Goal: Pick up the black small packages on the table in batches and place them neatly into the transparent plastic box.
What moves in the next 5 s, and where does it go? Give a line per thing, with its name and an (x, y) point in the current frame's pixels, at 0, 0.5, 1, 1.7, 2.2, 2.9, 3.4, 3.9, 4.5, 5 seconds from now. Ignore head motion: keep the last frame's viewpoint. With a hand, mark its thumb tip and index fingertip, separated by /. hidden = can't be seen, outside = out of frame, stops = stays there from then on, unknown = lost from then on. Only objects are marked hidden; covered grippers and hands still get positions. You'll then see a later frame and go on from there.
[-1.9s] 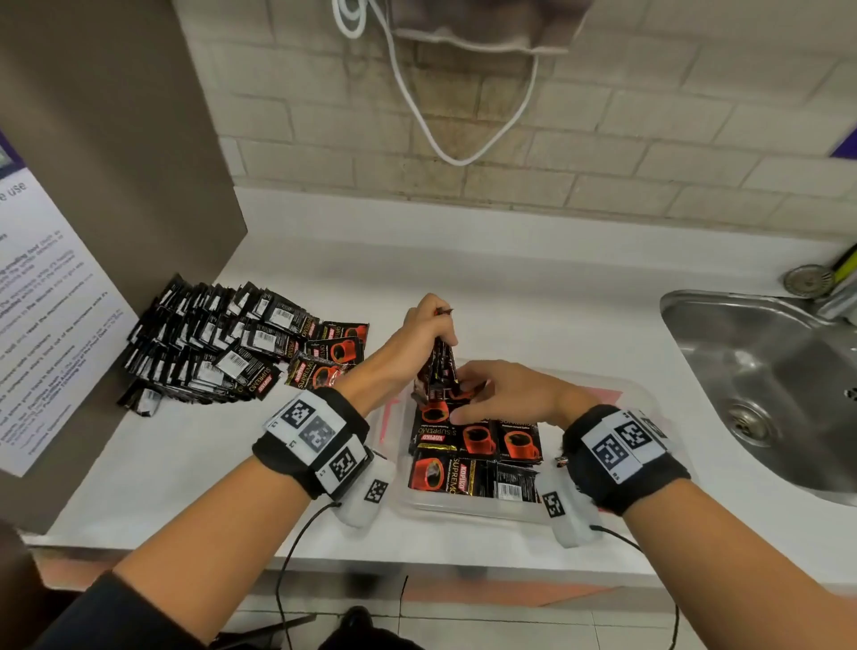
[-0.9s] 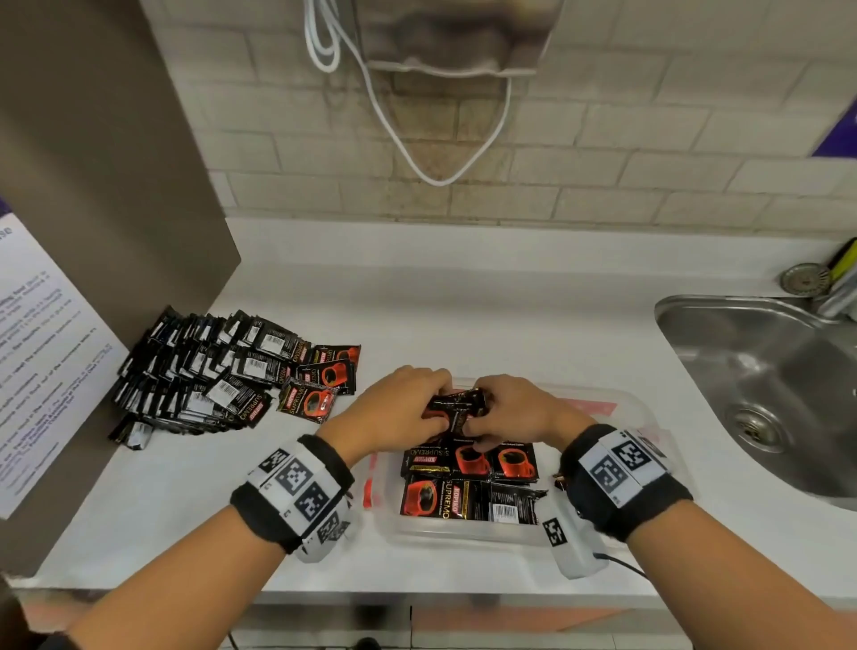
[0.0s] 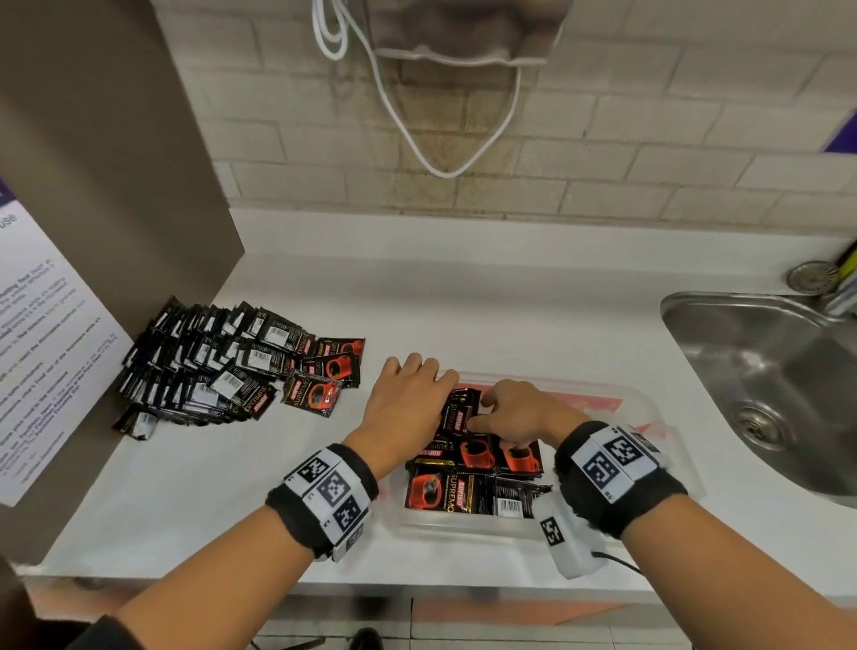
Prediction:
bunch of black coffee sachets: (461, 409) (459, 408) (438, 409) stops
bunch of black coffee sachets: (230, 393) (230, 393) (230, 393) (224, 397) (224, 401) (223, 401) (216, 395) (242, 333) (429, 301) (500, 339)
left hand: (432, 409)/(446, 378) (430, 410)/(447, 371) (415, 377)/(402, 353) (209, 387)/(157, 377) (215, 388)/(167, 379) (225, 391)/(183, 369) (239, 391)/(188, 376) (249, 346)/(240, 312) (432, 328)/(414, 309) (495, 332)/(481, 326)
right hand: (468, 418)/(487, 415) (469, 408)/(483, 424) (418, 381)/(430, 390) (240, 412)/(252, 383) (225, 422)/(228, 396) (216, 426)/(220, 401) (243, 413)/(229, 405) (268, 300)/(233, 322) (417, 282)/(435, 265) (519, 299)/(516, 278)

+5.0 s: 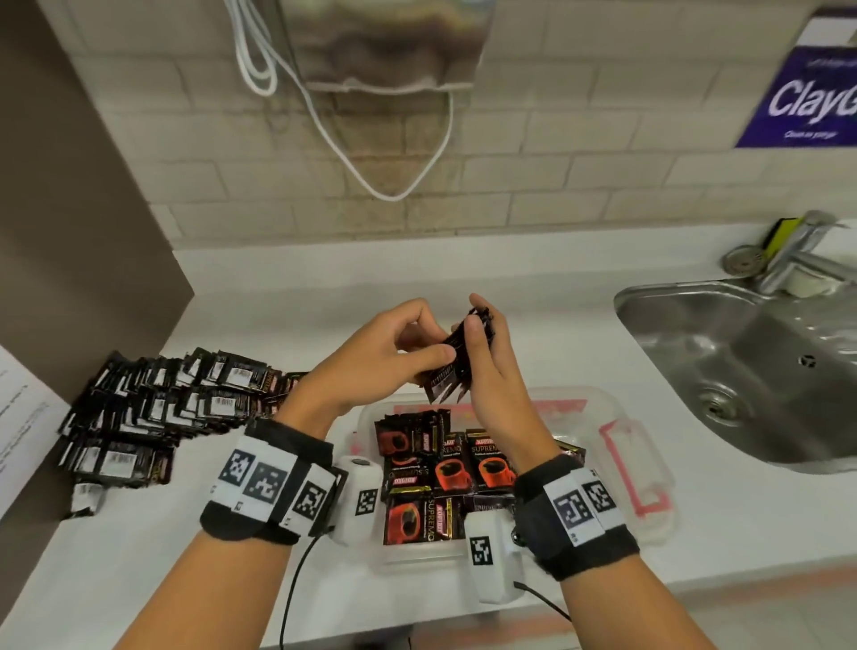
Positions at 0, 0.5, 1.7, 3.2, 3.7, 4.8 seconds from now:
bunch of black coffee sachets: (457, 358) (459, 351) (427, 393) (456, 409) (433, 432) (437, 439)
left hand: (451, 351)/(437, 347) (453, 346)/(465, 322) (414, 407)/(422, 378) (434, 456)/(429, 365) (428, 453)/(428, 429) (416, 472)/(424, 405)
right hand: (470, 316)/(467, 294) (473, 325)/(464, 310) (499, 343)/(477, 339) (469, 400)/(468, 372) (447, 429)/(438, 414) (437, 461)/(433, 431)

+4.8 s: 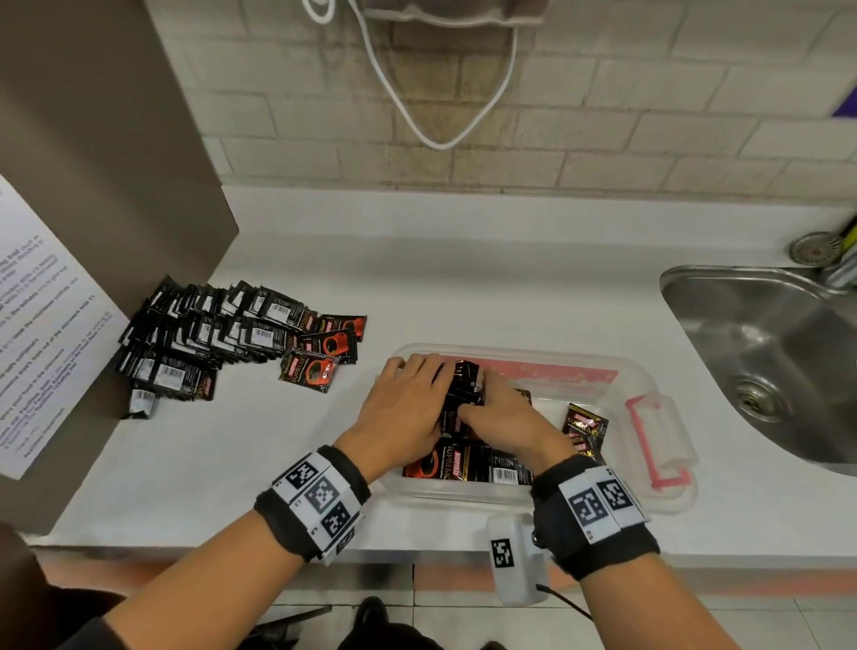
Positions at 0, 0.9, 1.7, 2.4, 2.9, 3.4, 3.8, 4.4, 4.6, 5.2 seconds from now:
bunch of black coffee sachets: (462, 389) (461, 390) (462, 393) (460, 394) (448, 396) (446, 397) stops
bunch of black coffee sachets: (167, 377) (167, 377) (167, 377) (167, 377) (167, 377) (167, 377) (168, 376) (169, 374) (177, 373) (196, 378)
black sachet with red cup print: (309, 371) (309, 371) (309, 371) (309, 371) (309, 371) (309, 371) (309, 371) (295, 367) (281, 384) (269, 406)
left hand: (438, 418)/(452, 356) (446, 425)/(454, 353) (450, 426)/(454, 354) (455, 424)/(454, 354) (456, 437)/(447, 346) (262, 339)/(264, 314) (205, 340)/(196, 327) (179, 369)/(118, 376) (176, 369)/(127, 369) (194, 368)/(160, 365)
right hand: (459, 410)/(458, 382) (465, 413)/(437, 381) (469, 407)/(443, 377) (470, 415)/(445, 384) (482, 367)/(472, 337) (358, 347)/(327, 324) (296, 338)/(287, 325) (278, 408)/(297, 364) (270, 417)/(289, 376) (263, 427)/(281, 384)

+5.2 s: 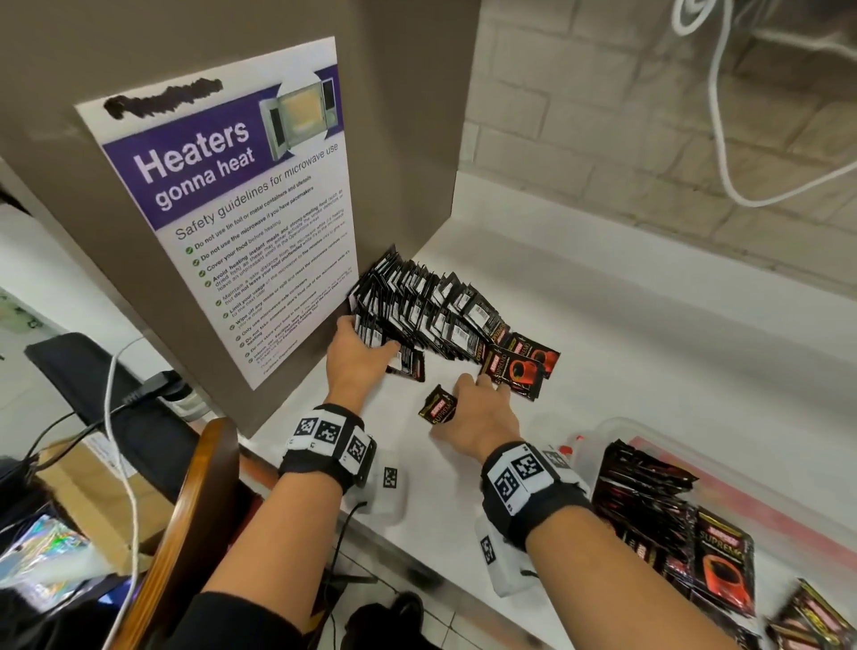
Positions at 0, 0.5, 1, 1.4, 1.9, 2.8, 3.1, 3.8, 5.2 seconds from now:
bunch of black coffee sachets: (386, 348) (390, 362) (420, 357) (452, 355) (480, 346) (503, 307) (561, 326) (737, 384) (677, 441)
black sachet with red cup print: (442, 406) (441, 389) (447, 370) (461, 355) (492, 347) (521, 305) (579, 319) (763, 387) (656, 477)
left hand: (393, 342)/(367, 327) (389, 352)/(376, 349) (420, 363)/(424, 353) (454, 356)/(465, 348) (462, 376)/(473, 321) (542, 322)/(533, 291) (616, 334)/(583, 285) (772, 405)/(749, 367) (702, 477)/(703, 408)
right hand: (436, 428)/(460, 390) (421, 398)/(455, 383) (427, 387)/(451, 340) (425, 399)/(480, 316) (458, 363)/(472, 327) (451, 373)/(509, 290) (518, 390)/(555, 313) (674, 457)/(736, 387) (670, 526)/(687, 487)

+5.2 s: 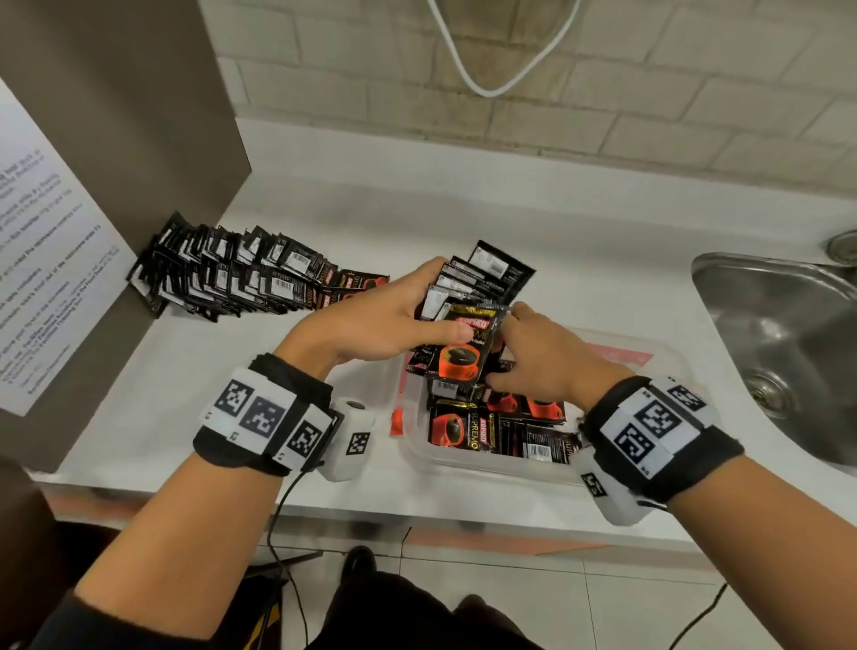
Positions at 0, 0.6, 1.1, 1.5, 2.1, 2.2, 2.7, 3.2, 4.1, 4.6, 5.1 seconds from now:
bunch of black coffee sachets: (469, 311) (502, 384) (509, 389) (505, 387) (496, 392) (496, 393) (487, 390) (486, 388) (482, 380) (457, 383) (457, 383)
left hand: (471, 328)/(471, 275) (478, 411)/(481, 379) (471, 408)/(500, 358) (469, 411)/(490, 350) (477, 418)/(501, 331) (477, 424)/(502, 331) (484, 429)/(494, 330) (499, 427)/(494, 328) (493, 435)/(491, 333) (422, 304)/(412, 277) (255, 292)/(234, 267)
right hand: (483, 382)/(491, 347) (524, 352)/(528, 359) (510, 351)/(507, 370) (529, 353)/(536, 406) (518, 372)/(505, 378) (521, 376)/(515, 375) (513, 387)/(525, 365) (511, 364)/(490, 358) (502, 316)/(480, 331) (459, 271)/(482, 246) (298, 324)/(322, 278)

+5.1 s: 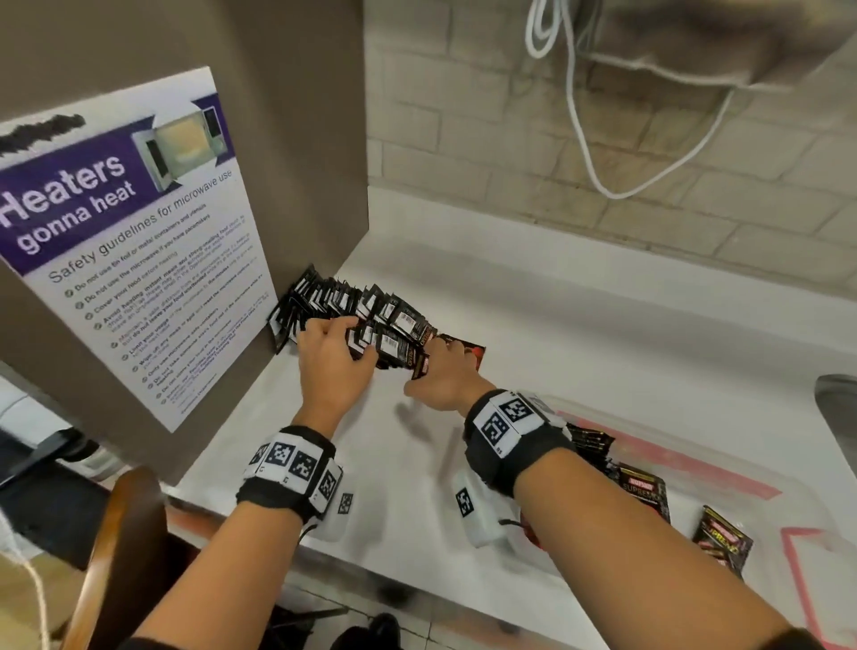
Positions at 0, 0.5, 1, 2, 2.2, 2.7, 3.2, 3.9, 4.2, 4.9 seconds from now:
bunch of black coffee sachets: (399, 352) (406, 357) (402, 358) (402, 369) (402, 366) (470, 308) (575, 343) (668, 397) (664, 414) (572, 482)
left hand: (370, 348)/(355, 322) (382, 343)/(356, 328) (382, 337)/(356, 330) (393, 359)/(406, 339) (400, 365)/(405, 344) (469, 350)/(473, 282) (593, 390)/(642, 302) (679, 411)/(654, 343) (672, 428)/(655, 371) (588, 529)/(606, 491)
right hand: (407, 387)/(431, 344) (428, 391)/(443, 350) (422, 389)/(439, 351) (380, 401)/(404, 352) (381, 392)/(405, 360) (437, 319)/(439, 303) (548, 369)/(526, 341) (684, 389)/(676, 364) (681, 409)/(674, 379) (645, 511)/(629, 474)

